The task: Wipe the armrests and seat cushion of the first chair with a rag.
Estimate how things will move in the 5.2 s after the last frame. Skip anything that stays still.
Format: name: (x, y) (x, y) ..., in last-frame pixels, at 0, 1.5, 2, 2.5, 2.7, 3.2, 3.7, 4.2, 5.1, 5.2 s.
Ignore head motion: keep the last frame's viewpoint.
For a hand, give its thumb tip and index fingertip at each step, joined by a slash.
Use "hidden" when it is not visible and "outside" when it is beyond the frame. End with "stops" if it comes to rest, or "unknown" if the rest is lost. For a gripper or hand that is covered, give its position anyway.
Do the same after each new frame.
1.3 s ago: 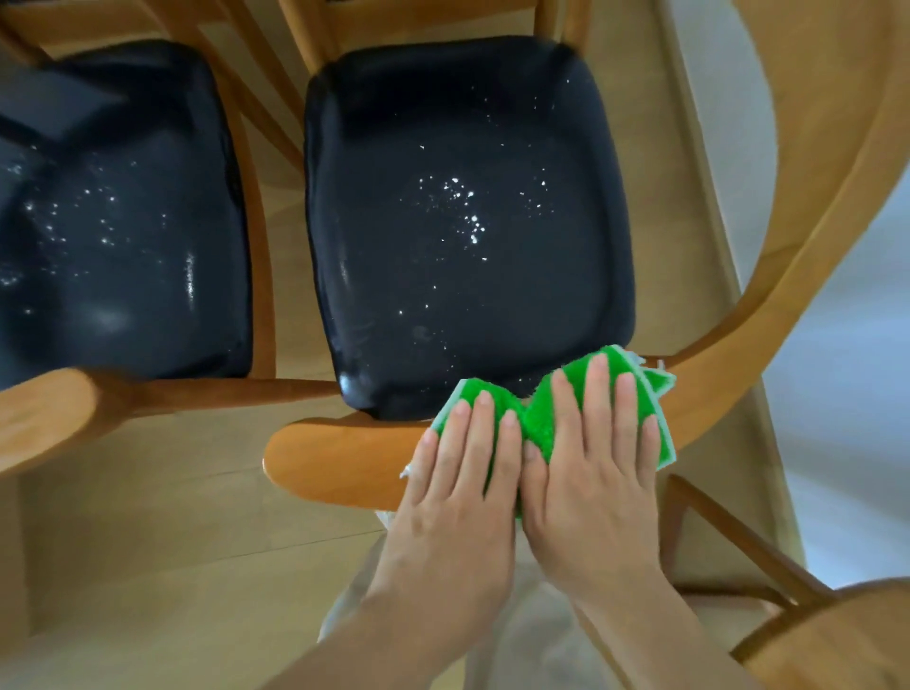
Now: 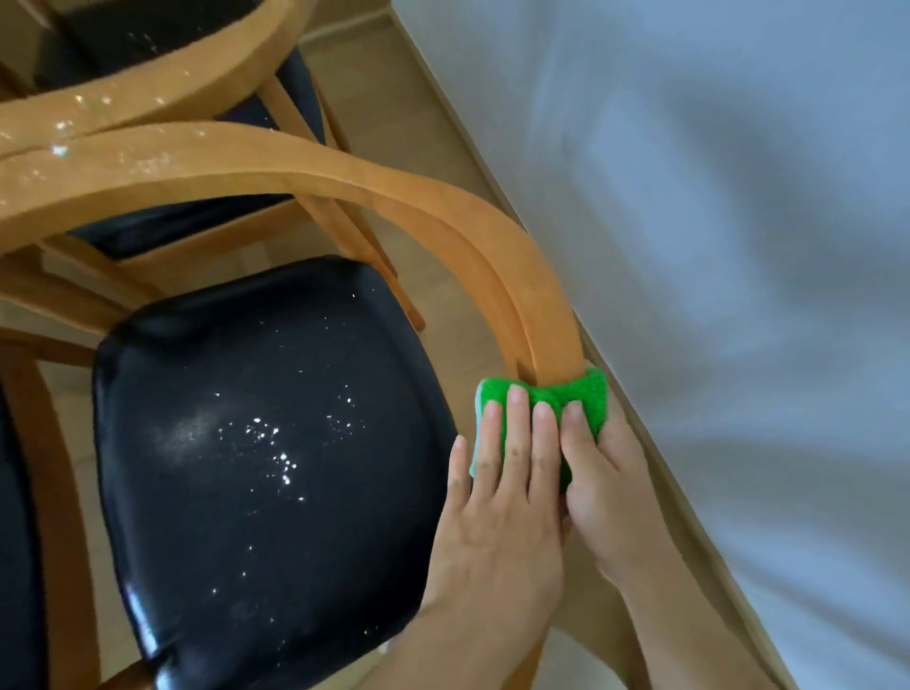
green rag with white trim: (540, 415) (418, 215) (279, 152) (190, 156) (146, 158) (77, 167) outside (39, 201) outside outside
left hand: (536, 500)/(521, 416) (475, 213)/(420, 236) (356, 158)/(260, 105) (250, 222)/(188, 173) (217, 230)/(154, 218) (155, 235)/(104, 241) (24, 291)/outside (97, 299)/(81, 293) (246, 498)/(125, 560) (245, 498)/(112, 560)

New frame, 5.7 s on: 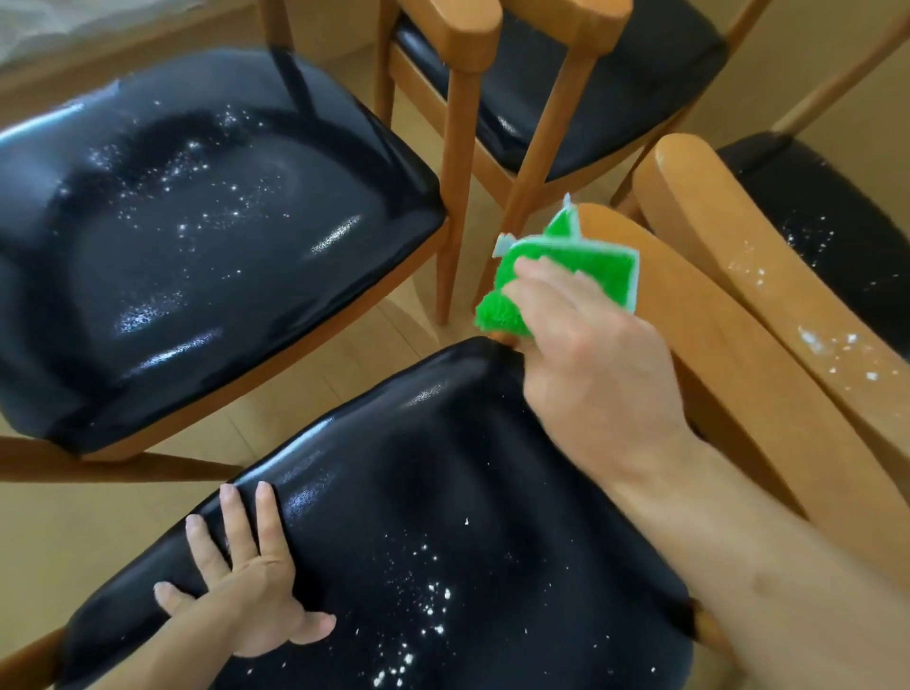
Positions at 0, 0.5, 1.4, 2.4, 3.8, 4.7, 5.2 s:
green rag with white trim: (562, 282) (478, 490) (457, 475) (463, 480) outside (403, 682) (497, 527)
right hand: (520, 323)/(515, 288) (443, 529)/(472, 458) (399, 502)/(447, 441) (399, 498)/(452, 436) outside/(365, 638) outside/(380, 600) (463, 512)/(487, 456)

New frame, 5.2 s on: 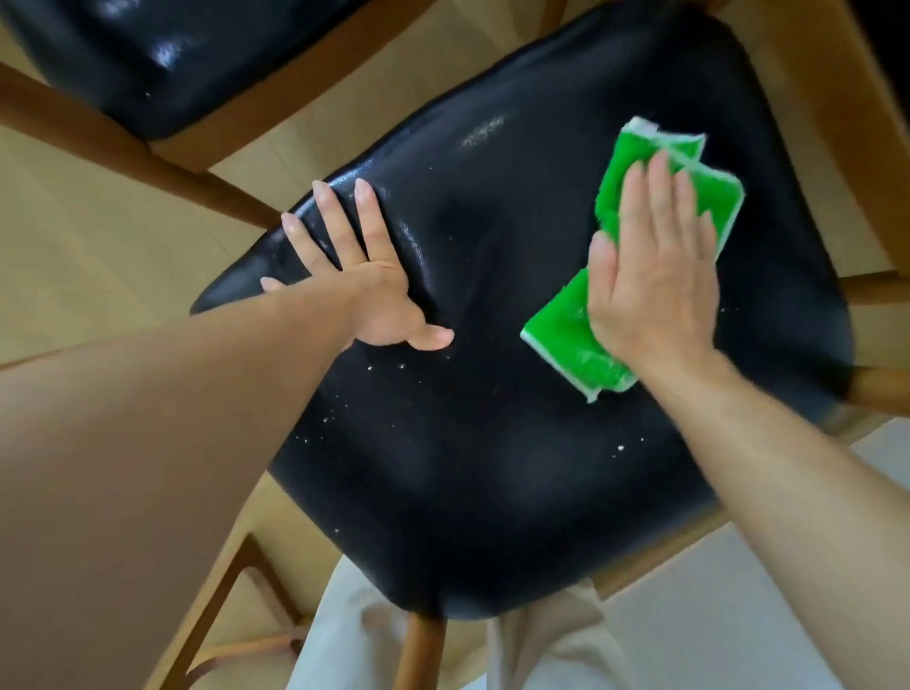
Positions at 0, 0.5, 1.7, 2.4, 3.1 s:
green rag with white trim: (643, 259) (496, 402) (495, 381) (351, 447) (391, 317)
left hand: (453, 340)/(353, 178) (453, 342)/(364, 182) (373, 238)/(351, 189) (293, 256)/(274, 261) (298, 230)/(271, 247)
right hand: (602, 238)/(643, 171) (448, 398)/(482, 332) (461, 369)/(481, 306) (323, 469)/(308, 409) (350, 331)/(355, 261)

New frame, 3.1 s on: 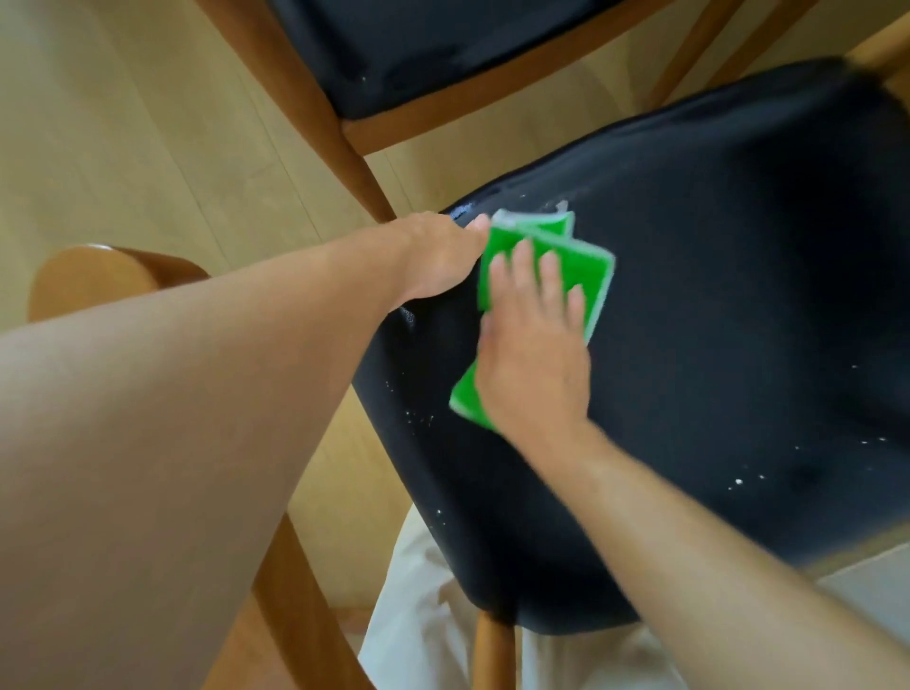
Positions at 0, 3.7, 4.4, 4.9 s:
green rag with white trim: (535, 316) hidden (409, 404) (460, 503)

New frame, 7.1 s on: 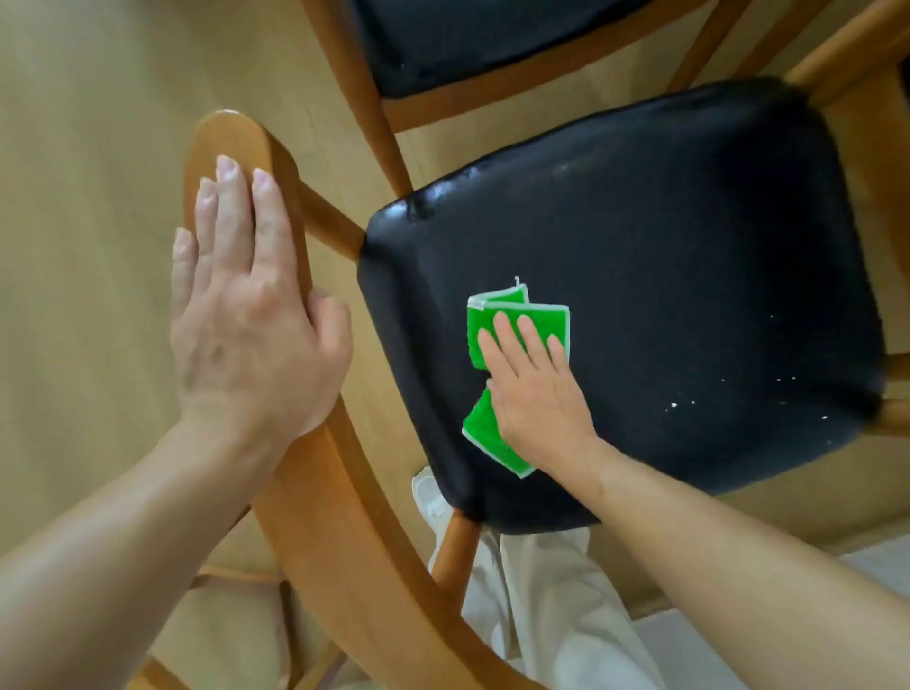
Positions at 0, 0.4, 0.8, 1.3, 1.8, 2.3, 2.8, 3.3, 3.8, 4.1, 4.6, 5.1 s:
green rag with white trim: (516, 373) (640, 325) (570, 410) (759, 356) (747, 365) (687, 401) (761, 423) (802, 416) (658, 464) (664, 459) (732, 418) (806, 315)
left hand: (319, 283)/(260, 169) (526, 402)/(516, 324) (529, 370)/(524, 292) (589, 430)/(554, 278) (590, 434)/(554, 279) (594, 434)/(563, 278) (600, 430)/(559, 281) (601, 427)/(560, 278) (604, 430)/(561, 278) (602, 428)/(559, 281) (601, 431)/(562, 280) (588, 432)/(546, 283)
right hand: (496, 383)/(489, 333) (636, 319)/(641, 270) (590, 418)/(570, 357) (748, 361)/(781, 316) (727, 366)/(769, 329) (668, 392)/(719, 385) (754, 422)/(808, 433) (865, 423)/(867, 434) (691, 471)/(696, 491) (720, 484)/(701, 502) (723, 405)/(784, 428) (862, 288)/(889, 294)

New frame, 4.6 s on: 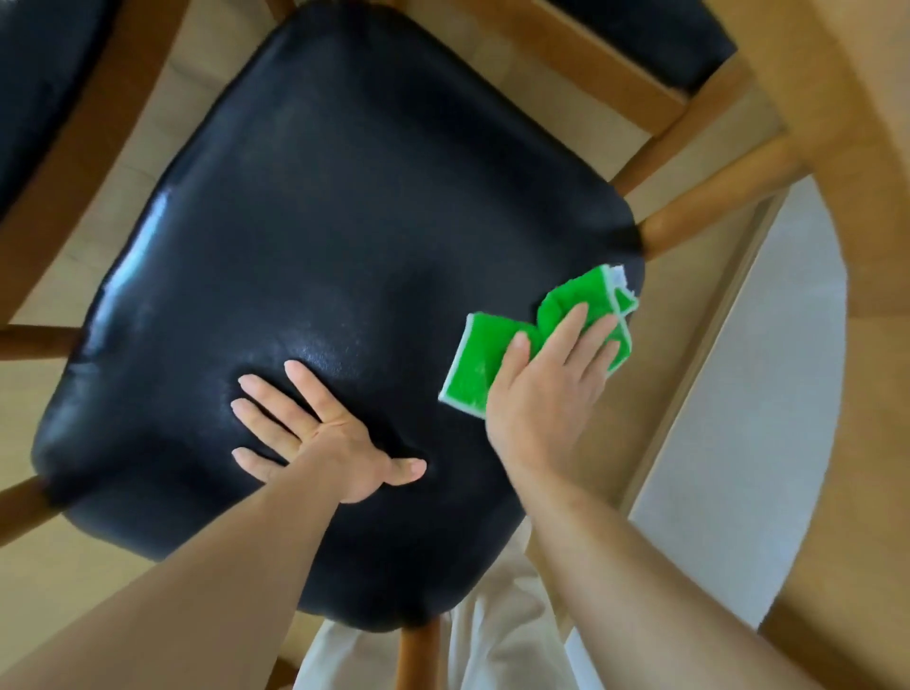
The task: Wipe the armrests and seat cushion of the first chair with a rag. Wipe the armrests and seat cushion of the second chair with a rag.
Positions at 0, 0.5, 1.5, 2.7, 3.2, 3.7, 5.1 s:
green rag with white trim: (540, 344) (528, 201) (432, 102) (268, 110) (321, 309) (548, 511) outside
left hand: (442, 462)/(276, 366) (437, 467)/(272, 374) (428, 473)/(275, 381) (429, 471)/(285, 376) (414, 453)/(268, 370) (538, 530)/(516, 547) outside
right hand: (524, 342)/(585, 316) (543, 149)/(572, 132) (416, 60)/(453, 37) (231, 87)/(244, 76) (321, 330)/(309, 312) (551, 447)/(514, 410) outside

